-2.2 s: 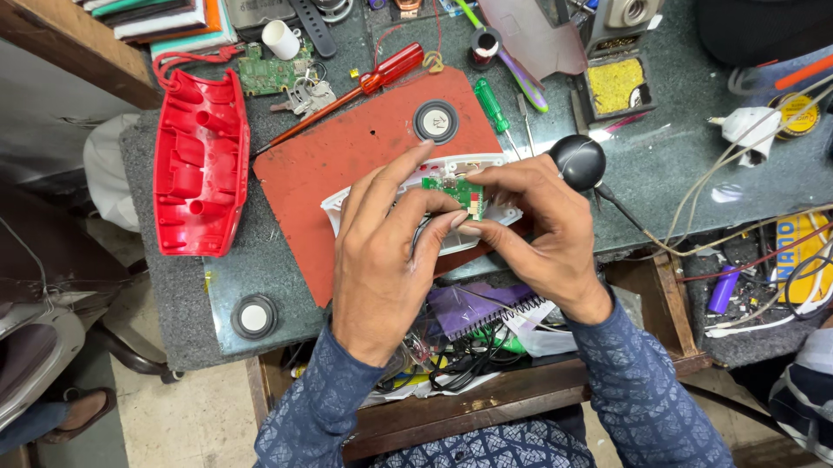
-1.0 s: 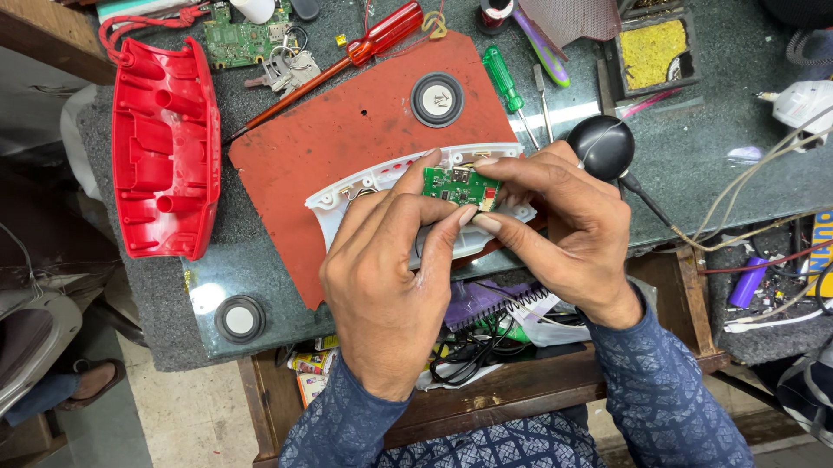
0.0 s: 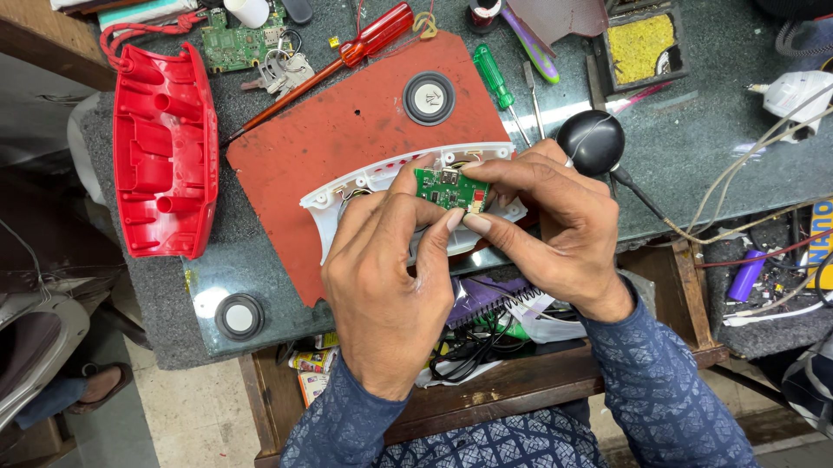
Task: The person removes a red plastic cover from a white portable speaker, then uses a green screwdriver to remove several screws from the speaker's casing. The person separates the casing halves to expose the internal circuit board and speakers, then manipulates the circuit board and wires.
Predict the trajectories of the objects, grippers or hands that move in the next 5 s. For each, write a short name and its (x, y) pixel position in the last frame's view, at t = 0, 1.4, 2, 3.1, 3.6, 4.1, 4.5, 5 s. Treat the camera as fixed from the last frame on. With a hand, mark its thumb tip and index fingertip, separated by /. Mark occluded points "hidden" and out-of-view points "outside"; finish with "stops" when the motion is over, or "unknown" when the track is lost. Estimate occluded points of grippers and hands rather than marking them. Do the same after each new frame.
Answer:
small green circuit board with red connector: (452, 191) (454, 202) (458, 204) (443, 195) (458, 191) (456, 191) (449, 203) (459, 211)
left hand: (447, 219)/(418, 162) (465, 231)/(454, 225) (458, 231)/(448, 227) (464, 224)/(449, 189) (459, 229)/(452, 194) (448, 224)/(443, 188) (439, 226)/(433, 182) (450, 240)/(442, 192)
right hand: (468, 221)/(476, 168) (472, 213)/(479, 162) (467, 213)/(479, 160) (471, 212)/(471, 153) (467, 216)/(468, 159) (474, 212)/(471, 150) (474, 213)/(471, 155) (474, 211)/(474, 168)

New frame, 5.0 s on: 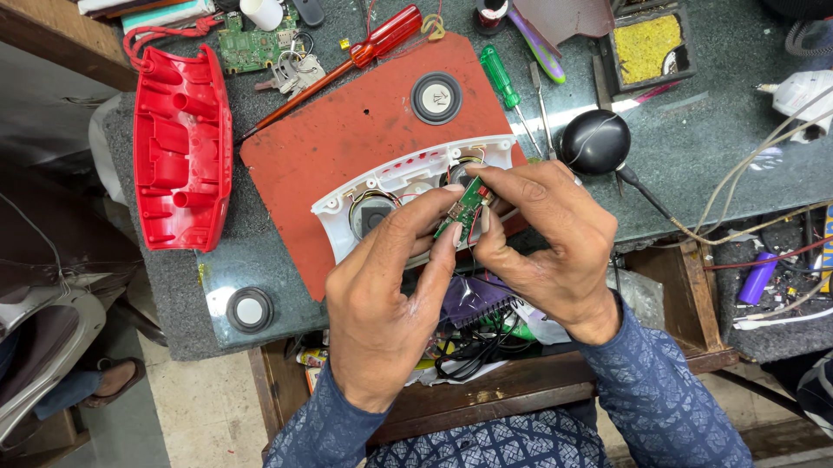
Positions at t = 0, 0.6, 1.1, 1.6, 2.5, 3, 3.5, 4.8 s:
small green circuit board with red connector: (465, 209) (462, 213) (453, 216) (450, 227) (450, 232) (450, 250) (449, 253) (457, 215)
left hand: (456, 237)/(448, 189) (445, 233)/(428, 175) (435, 235)/(450, 169) (455, 237)/(464, 191) (456, 244)/(456, 205) (464, 263)/(457, 233) (464, 267)/(458, 238) (366, 245)/(358, 210)
right hand: (480, 209)/(480, 167) (473, 212)/(473, 176) (471, 221)/(486, 186) (464, 231)/(482, 205) (474, 233)/(492, 205) (477, 251)/(494, 218) (475, 260)/(491, 224) (493, 211)/(514, 193)

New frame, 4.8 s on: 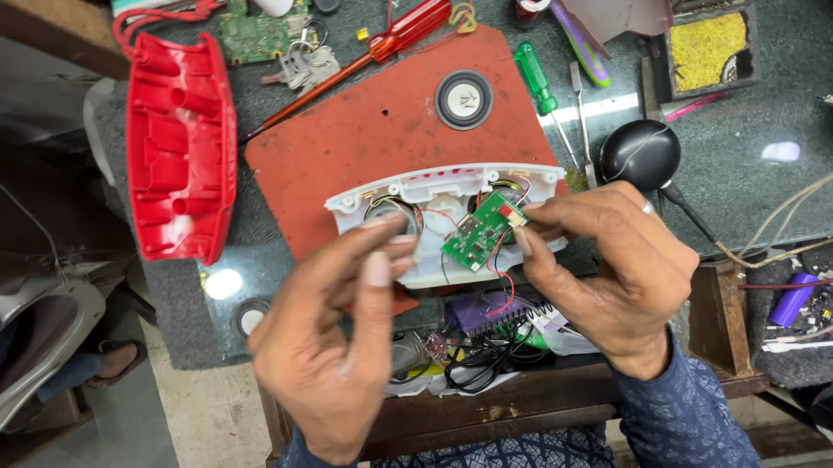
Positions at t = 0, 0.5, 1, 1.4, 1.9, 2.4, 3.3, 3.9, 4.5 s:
small green circuit board with red connector: (483, 231) (492, 225) (480, 227) (480, 227) (469, 228) (472, 233) (484, 178) (468, 170) (409, 156)
white speaker casing half with two drivers: (445, 224) (445, 224) (445, 224) (441, 211) (444, 216) (446, 219) (449, 225) (440, 220) (398, 204)
left hand: (382, 259)/(374, 221) (417, 254)/(433, 199) (415, 230)/(406, 201) (385, 237)/(372, 223) (365, 221)/(359, 208) (412, 229)/(406, 202) (396, 197)/(382, 185) (374, 200)/(362, 194) (334, 192)/(318, 183)
right hand: (520, 224)/(545, 207) (540, 223)/(561, 213) (609, 215)/(621, 204) (720, 227)/(733, 210) (479, 281)/(502, 176) (459, 269)/(489, 178) (572, 161)/(572, 114) outside outside

